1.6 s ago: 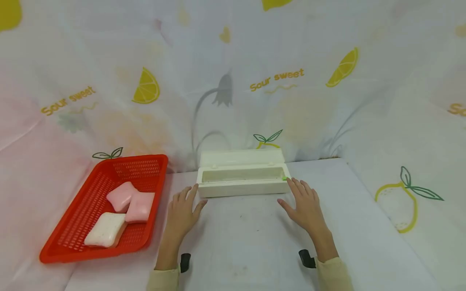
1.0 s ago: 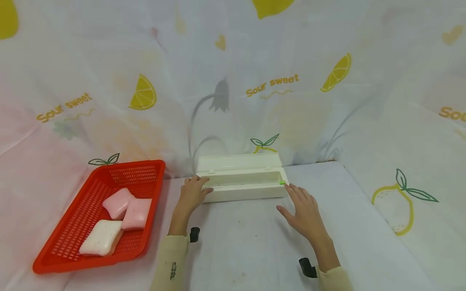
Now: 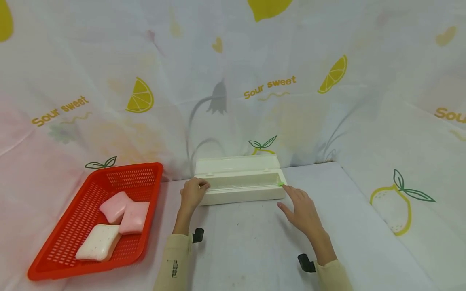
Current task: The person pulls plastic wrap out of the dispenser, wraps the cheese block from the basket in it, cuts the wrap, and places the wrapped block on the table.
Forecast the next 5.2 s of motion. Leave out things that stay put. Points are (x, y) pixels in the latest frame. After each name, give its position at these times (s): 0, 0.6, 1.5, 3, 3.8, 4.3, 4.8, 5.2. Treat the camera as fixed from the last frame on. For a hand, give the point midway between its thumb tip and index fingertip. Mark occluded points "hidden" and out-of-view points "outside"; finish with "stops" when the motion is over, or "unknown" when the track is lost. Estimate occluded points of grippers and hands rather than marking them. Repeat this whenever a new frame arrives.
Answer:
clear plastic wrap sheet: hidden (240, 186) (237, 183) (238, 179) (238, 176) (238, 173) (238, 171) (238, 168)
left hand: (206, 185) (206, 180) (208, 172) (204, 173) (199, 172) (197, 167) (194, 162) (192, 157)
right hand: (277, 197) (268, 183) (255, 181) (264, 176) (266, 168) (270, 163) (273, 157) (276, 151)

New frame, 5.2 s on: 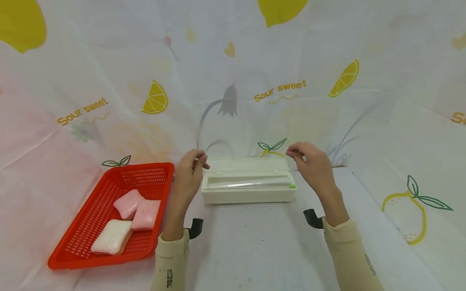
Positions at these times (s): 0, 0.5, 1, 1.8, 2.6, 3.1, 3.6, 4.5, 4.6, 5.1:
clear plastic wrap sheet: (248, 169) (248, 167) (248, 165) (246, 165) (245, 179) (248, 212) (252, 236) (249, 242) stops
left hand: (202, 157) (198, 154) (191, 151) (174, 151) (172, 176) (196, 232) (201, 276) outside outside (201, 277)
right hand: (285, 153) (290, 146) (294, 140) (304, 137) (302, 167) (290, 215) (286, 262) (282, 278) stops

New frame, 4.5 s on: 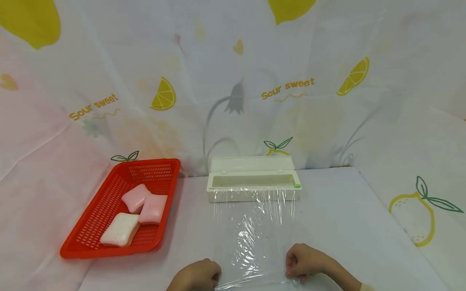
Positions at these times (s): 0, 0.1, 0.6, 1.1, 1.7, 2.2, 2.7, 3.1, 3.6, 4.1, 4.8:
pink cheese block: (153, 209) (153, 209) (153, 209) (153, 209) (153, 209) (153, 209) (153, 209) (153, 209) (151, 205) (145, 193) (171, 198)
left hand: (209, 288) (209, 288) (206, 271) (165, 218) (139, 201) (145, 199) (150, 206) (150, 205) (143, 199) (135, 190) (164, 198)

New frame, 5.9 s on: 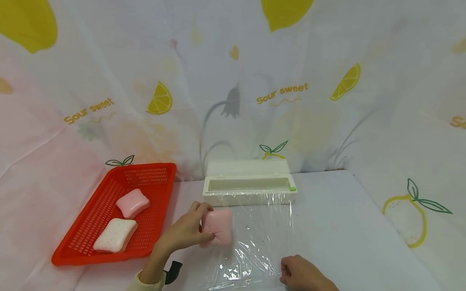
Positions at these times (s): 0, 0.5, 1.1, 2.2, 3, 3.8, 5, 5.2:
pink cheese block: (217, 227) (235, 232) (248, 237) stops
clear plastic wrap sheet: (250, 242) (253, 242) (252, 242) (253, 242) (252, 240) (250, 229) stops
left hand: (210, 224) (229, 229) (241, 235) (222, 277) (211, 285) (211, 255) (213, 232) (217, 233)
right hand: (281, 282) (282, 281) (283, 281) (283, 281) (282, 281) (279, 252) (276, 234) (273, 231)

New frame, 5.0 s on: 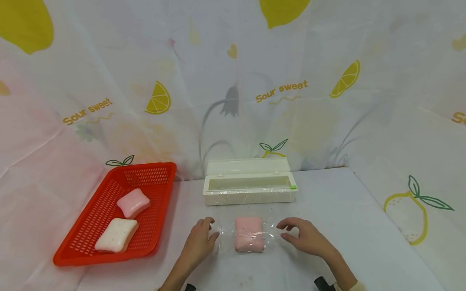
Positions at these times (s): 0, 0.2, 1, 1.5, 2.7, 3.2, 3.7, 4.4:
pink cheese block: (249, 234) (249, 234) (249, 232) (250, 217) (250, 203) (251, 203) (252, 203) (255, 200)
clear plastic wrap sheet: (250, 228) (250, 228) (249, 226) (251, 214) (251, 202) (255, 204) stops
left hand: (213, 231) (217, 232) (235, 243) (236, 218) (236, 196) (237, 198) (240, 199) (248, 197)
right hand: (276, 232) (273, 230) (257, 246) (259, 218) (262, 199) (289, 191) (286, 189) (277, 192)

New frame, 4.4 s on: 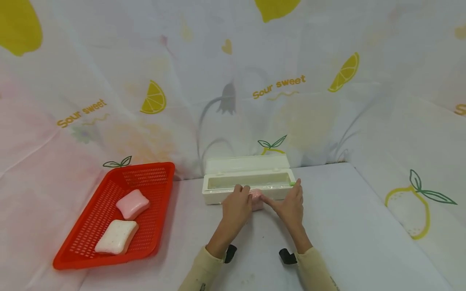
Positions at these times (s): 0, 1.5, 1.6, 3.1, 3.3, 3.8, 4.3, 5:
clear plastic wrap sheet: (256, 200) (247, 203) stops
green slide cutter: (292, 184) hidden hidden hidden (209, 190) (205, 190) stops
left hand: (247, 196) (287, 185) (285, 186) unknown
right hand: (277, 189) (277, 194) (275, 195) (269, 194) (269, 194) (269, 195) (263, 190) (262, 195)

